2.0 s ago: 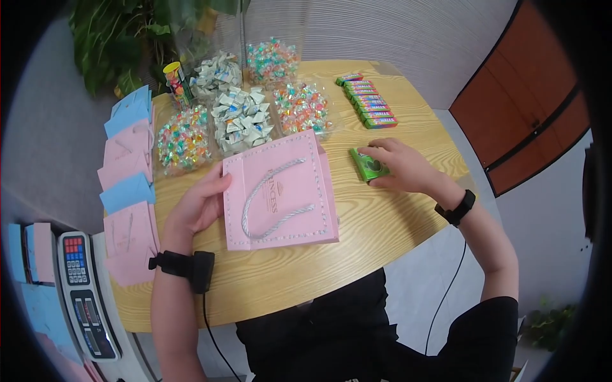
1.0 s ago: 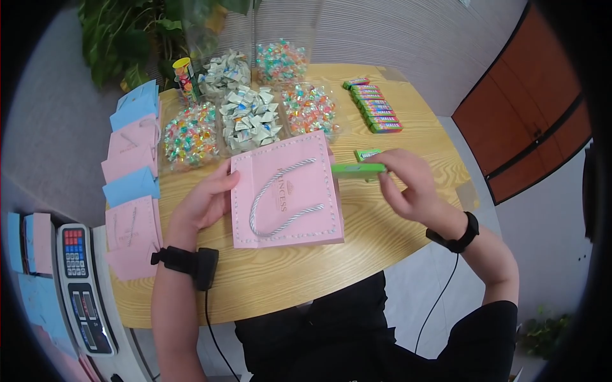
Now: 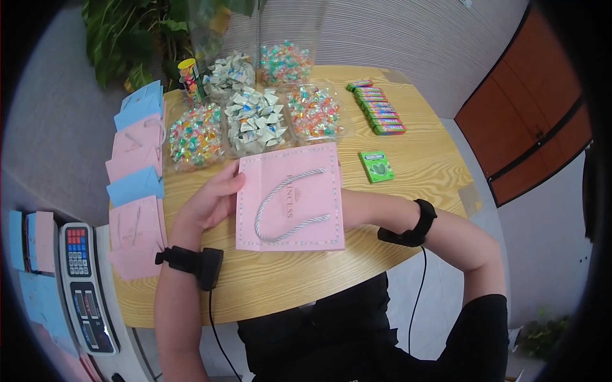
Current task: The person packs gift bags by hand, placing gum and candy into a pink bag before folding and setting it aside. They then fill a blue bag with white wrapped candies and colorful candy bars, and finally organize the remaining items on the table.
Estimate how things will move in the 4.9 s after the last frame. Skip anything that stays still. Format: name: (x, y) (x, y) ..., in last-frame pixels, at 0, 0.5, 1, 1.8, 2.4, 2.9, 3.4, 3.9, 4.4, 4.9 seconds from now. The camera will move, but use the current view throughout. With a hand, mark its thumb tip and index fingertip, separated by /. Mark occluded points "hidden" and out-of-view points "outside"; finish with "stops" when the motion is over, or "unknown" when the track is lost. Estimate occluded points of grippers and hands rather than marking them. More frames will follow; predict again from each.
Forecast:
pink gift bag with rope handles: (290, 199) (287, 198) (288, 198) (289, 199) (287, 199) (286, 201) (285, 197) (280, 206) (266, 201) (287, 193)
left hand: (244, 175)/(258, 158) (243, 174)/(256, 157) (244, 175)/(256, 158) (245, 171)/(258, 156) (243, 171)/(256, 158) (243, 172)/(257, 159) (242, 171)/(256, 157) (254, 177)/(262, 166) (238, 177)/(248, 171) (221, 168)/(246, 166)
right hand: (300, 236)/(278, 215) (297, 247)/(277, 227) (290, 229)/(271, 211) (380, 177)/(376, 158) (395, 169)/(391, 156) (324, 225)/(313, 220) (308, 219)/(295, 203) (319, 173)/(309, 138) (298, 212)/(274, 152) (334, 199)/(315, 163)

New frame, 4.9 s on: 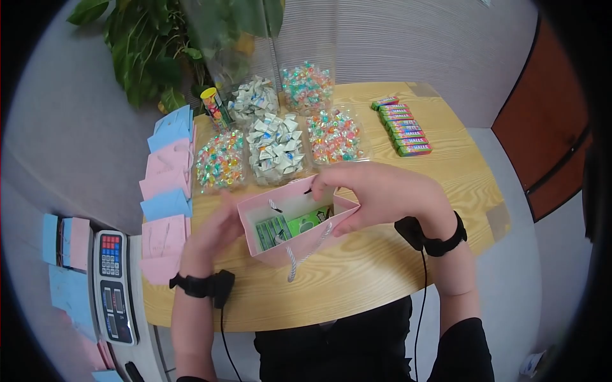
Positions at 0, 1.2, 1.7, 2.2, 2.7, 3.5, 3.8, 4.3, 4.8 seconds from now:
pink gift bag with rope handles: (295, 222) (312, 219) (312, 217) (307, 217) (320, 220) (478, 169) (471, 117) (442, 108) (446, 103)
left hand: (235, 196)/(262, 193) (272, 222)/(270, 202) (278, 232)/(279, 183) (287, 226)/(303, 164) (298, 224)/(319, 161) (470, 151)/(461, 138) (464, 101)/(458, 91) (436, 98)/(432, 84) (440, 100)/(434, 75)
right hand: (338, 230)/(319, 195) (346, 211)/(334, 197) (343, 214)/(338, 194) (331, 215)/(323, 187) (330, 215)/(315, 187) (494, 155)/(486, 143) (484, 102)/(477, 93) (452, 105)/(446, 85) (453, 110)/(443, 69)

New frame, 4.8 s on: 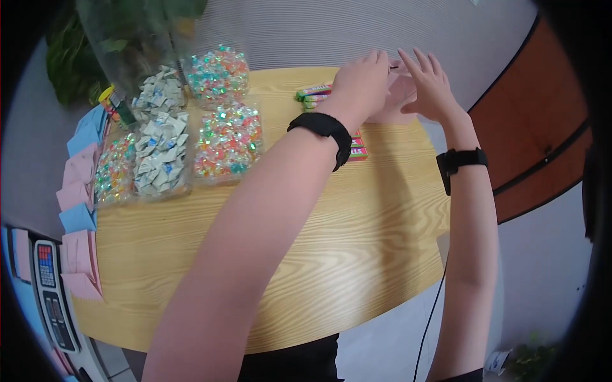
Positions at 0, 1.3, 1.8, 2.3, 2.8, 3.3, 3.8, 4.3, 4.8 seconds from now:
pink gift bag with rope handles: (396, 95) (374, 83) stops
pink gift bag with rope handles: (81, 265) (81, 265) (81, 265) (81, 265) (86, 265) (91, 150) (151, 85) (144, 78) (145, 89)
left hand: (387, 90)/(383, 58) (195, 261)/(179, 245) (195, 261)/(195, 238) (87, 273)/(86, 258) (75, 297)/(62, 277) (78, 225)/(46, 159) (82, 134)/(113, 80) (64, 99)/(100, 78) (64, 95)/(101, 79)
right hand: (408, 105)/(399, 52) (207, 265)/(212, 240) (206, 265)/(210, 239) (120, 279)/(118, 255) (93, 287)/(92, 267) (70, 149)/(82, 144) (150, 47)/(190, 30) (149, 30)/(172, 30) (162, 97)/(155, 73)

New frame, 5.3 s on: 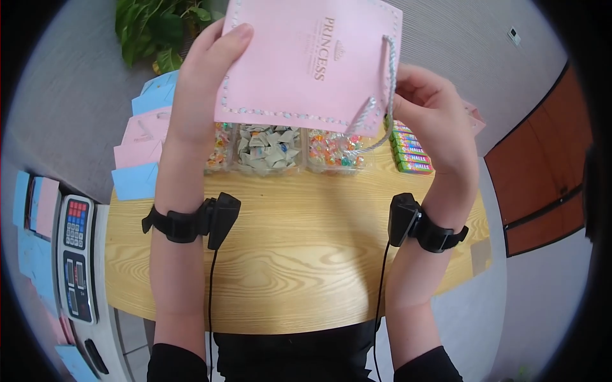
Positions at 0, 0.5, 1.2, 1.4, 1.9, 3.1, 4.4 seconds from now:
pink gift bag with rope handles: (308, 59) (376, 120) (289, 163) (241, 198) (249, 203) (251, 215) (256, 208)
left hand: (243, 27)/(256, 24) (341, 81)/(337, 70) (229, 152)/(241, 111) (180, 207)/(208, 173) (195, 203)/(219, 176) (201, 208)/(223, 175) (205, 203)/(227, 179)
right hand: (380, 91)/(369, 75) (429, 145)/(413, 126) (330, 176)/(311, 135) (314, 205)/(284, 153) (296, 190)/(305, 184) (286, 174)/(298, 161) (318, 155)/(320, 116)

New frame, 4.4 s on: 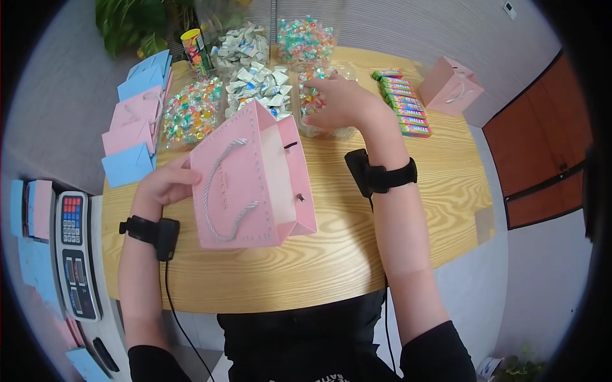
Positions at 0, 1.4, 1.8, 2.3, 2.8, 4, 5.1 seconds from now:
handful of colorful wrapped candies: hidden (316, 90) (315, 89) (316, 95) (327, 83) (327, 81) (253, 121)
right hand: (310, 120)/(310, 80) (309, 102)/(308, 81) (313, 98)/(310, 76) (313, 109)/(309, 88) (320, 93)/(319, 84) (323, 89)/(322, 73) (257, 176)/(257, 173)

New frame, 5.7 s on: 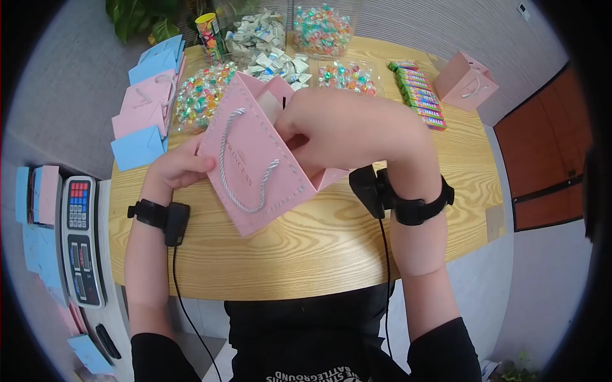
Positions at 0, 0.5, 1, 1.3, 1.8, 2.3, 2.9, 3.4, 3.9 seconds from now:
handful of colorful wrapped candies: hidden hidden (332, 92) (337, 86) (352, 55) hidden hidden hidden hidden
small orange wrapped candy: hidden hidden hidden hidden hidden (345, 242) (345, 242) (345, 242) (357, 92)
right hand: (291, 168)/(284, 154) (338, 116)/(332, 79) (337, 112)/(331, 89) (339, 101)/(337, 92) (340, 71)/(340, 61) (261, 148)/(248, 141) (278, 131)/(262, 119) (353, 229)/(353, 211) (366, 105)/(369, 99)

